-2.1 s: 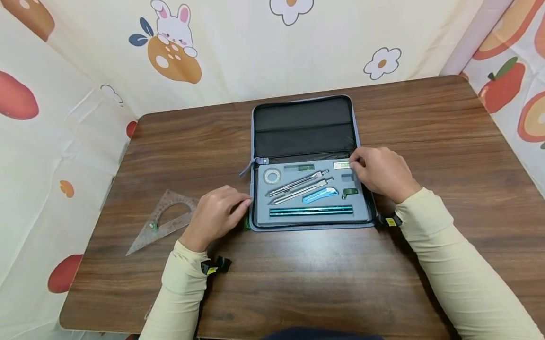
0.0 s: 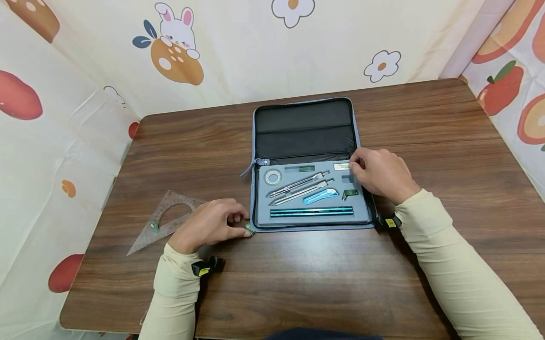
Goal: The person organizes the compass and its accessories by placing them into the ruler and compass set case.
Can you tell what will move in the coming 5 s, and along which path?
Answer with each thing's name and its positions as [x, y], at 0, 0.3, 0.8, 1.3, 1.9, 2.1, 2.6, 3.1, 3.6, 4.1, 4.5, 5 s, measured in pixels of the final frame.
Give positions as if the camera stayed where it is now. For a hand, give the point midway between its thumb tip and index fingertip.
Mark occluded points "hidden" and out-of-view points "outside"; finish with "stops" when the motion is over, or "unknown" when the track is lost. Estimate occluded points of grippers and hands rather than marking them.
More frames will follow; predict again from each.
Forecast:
small green pencil sharpener: [250, 228] [252, 228] [255, 220] [267, 213] [282, 214] [285, 216] [289, 217] [305, 194] [327, 179] [348, 177] stops
left hand: [248, 230] [248, 232] [250, 222] [260, 217] [276, 217] [279, 218] [279, 217] [256, 210] [254, 210] [254, 209] [254, 206] [219, 197]
right hand: [355, 164] [354, 164] [353, 164] [312, 194] [289, 218] [288, 222] [292, 218] [308, 196] [329, 182] [352, 178] stops

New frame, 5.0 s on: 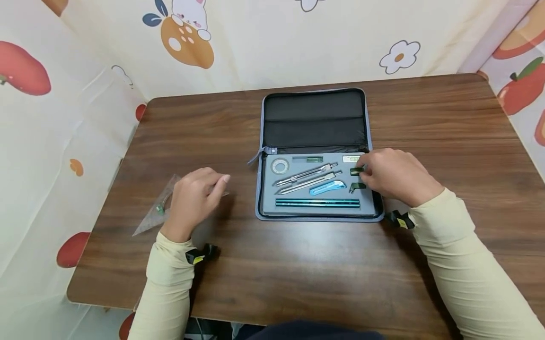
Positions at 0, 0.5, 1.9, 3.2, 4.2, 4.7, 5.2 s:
clear plastic set square: [164, 202] [164, 202] [187, 196] [200, 190] [237, 189] [236, 191] [236, 193]
left hand: [225, 184] [188, 185] [165, 190] [177, 193] [212, 191] [213, 190] [161, 199]

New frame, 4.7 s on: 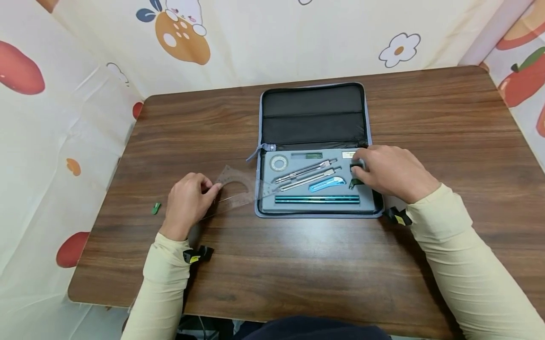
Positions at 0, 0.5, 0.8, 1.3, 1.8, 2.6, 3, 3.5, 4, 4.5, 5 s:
clear plastic set square: [232, 191] [232, 193] [232, 193] [232, 193] [232, 193] [232, 193] [232, 193] [232, 193] [232, 193] [232, 193] [244, 187]
small green lead container: [156, 208] [155, 202] [154, 205] [156, 206] [187, 188] [240, 158] [270, 150] [300, 154] stops
left hand: [211, 189] [159, 198] [156, 203] [159, 201] [185, 179] [242, 155] [273, 148] [300, 152] [303, 154] [275, 157] [238, 178]

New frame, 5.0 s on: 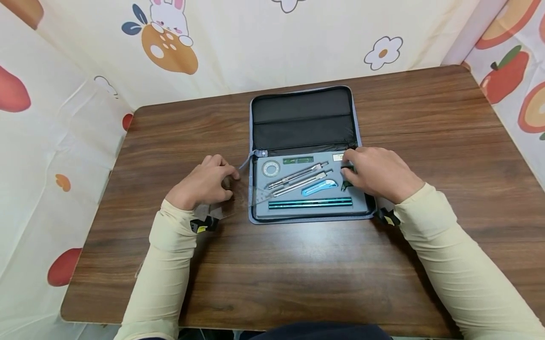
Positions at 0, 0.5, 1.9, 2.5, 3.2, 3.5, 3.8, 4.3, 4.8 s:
blue zippered compass set case: [307, 156] [307, 156] [307, 156] [307, 156] [307, 156] [307, 156] [308, 157] [309, 165] [311, 185]
clear plastic set square: [235, 195] [236, 194] [313, 130] [327, 117] [334, 111] [334, 114] [334, 114] [331, 117] [327, 121]
left hand: [231, 186] [239, 185] [258, 153] [263, 173] [263, 178] [272, 167] [285, 166] [287, 179] [288, 201]
right hand: [347, 167] [348, 165] [344, 147] [361, 125] [367, 119] [365, 120] [364, 121] [361, 122] [358, 124]

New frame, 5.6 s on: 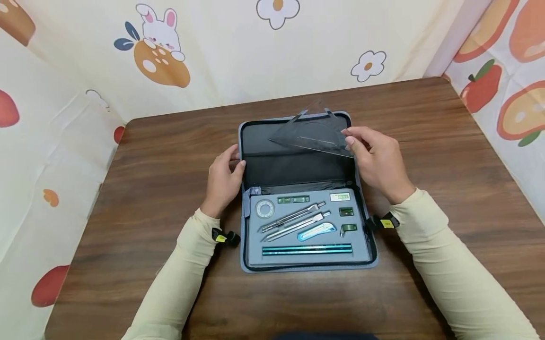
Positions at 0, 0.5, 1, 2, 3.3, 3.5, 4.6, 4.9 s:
blue zippered compass set case: [302, 192] [304, 190] [304, 191] [305, 191] [306, 209] [307, 213] [306, 211] [297, 199]
clear plastic set square: [314, 132] [306, 139] [298, 148] [298, 157] hidden hidden hidden hidden
left hand: [241, 150] [237, 154] [238, 159] [237, 158] [235, 173] [244, 182] [248, 187] [243, 174]
right hand: [349, 134] [344, 133] [336, 139] [330, 150] [371, 146] [351, 173] [344, 175] [339, 165]

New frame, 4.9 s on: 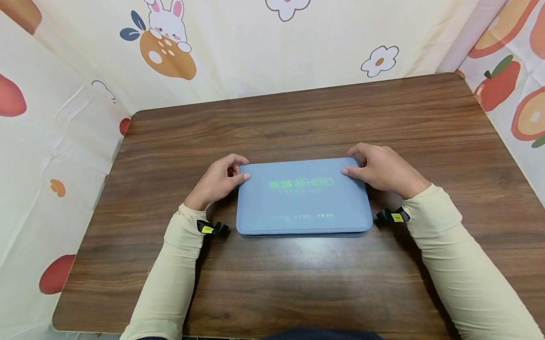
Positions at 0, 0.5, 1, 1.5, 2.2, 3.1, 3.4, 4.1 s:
blue zippered compass set case: [303, 196] [293, 191] [292, 191] [293, 191] [292, 191] [295, 180] [294, 180] [293, 174]
left hand: [248, 170] [237, 168] [251, 174] [286, 213] [287, 215] [278, 196] [285, 195] [284, 189]
right hand: [347, 162] [355, 164] [352, 163] [352, 162] [354, 163] [366, 169] [364, 167] [363, 171]

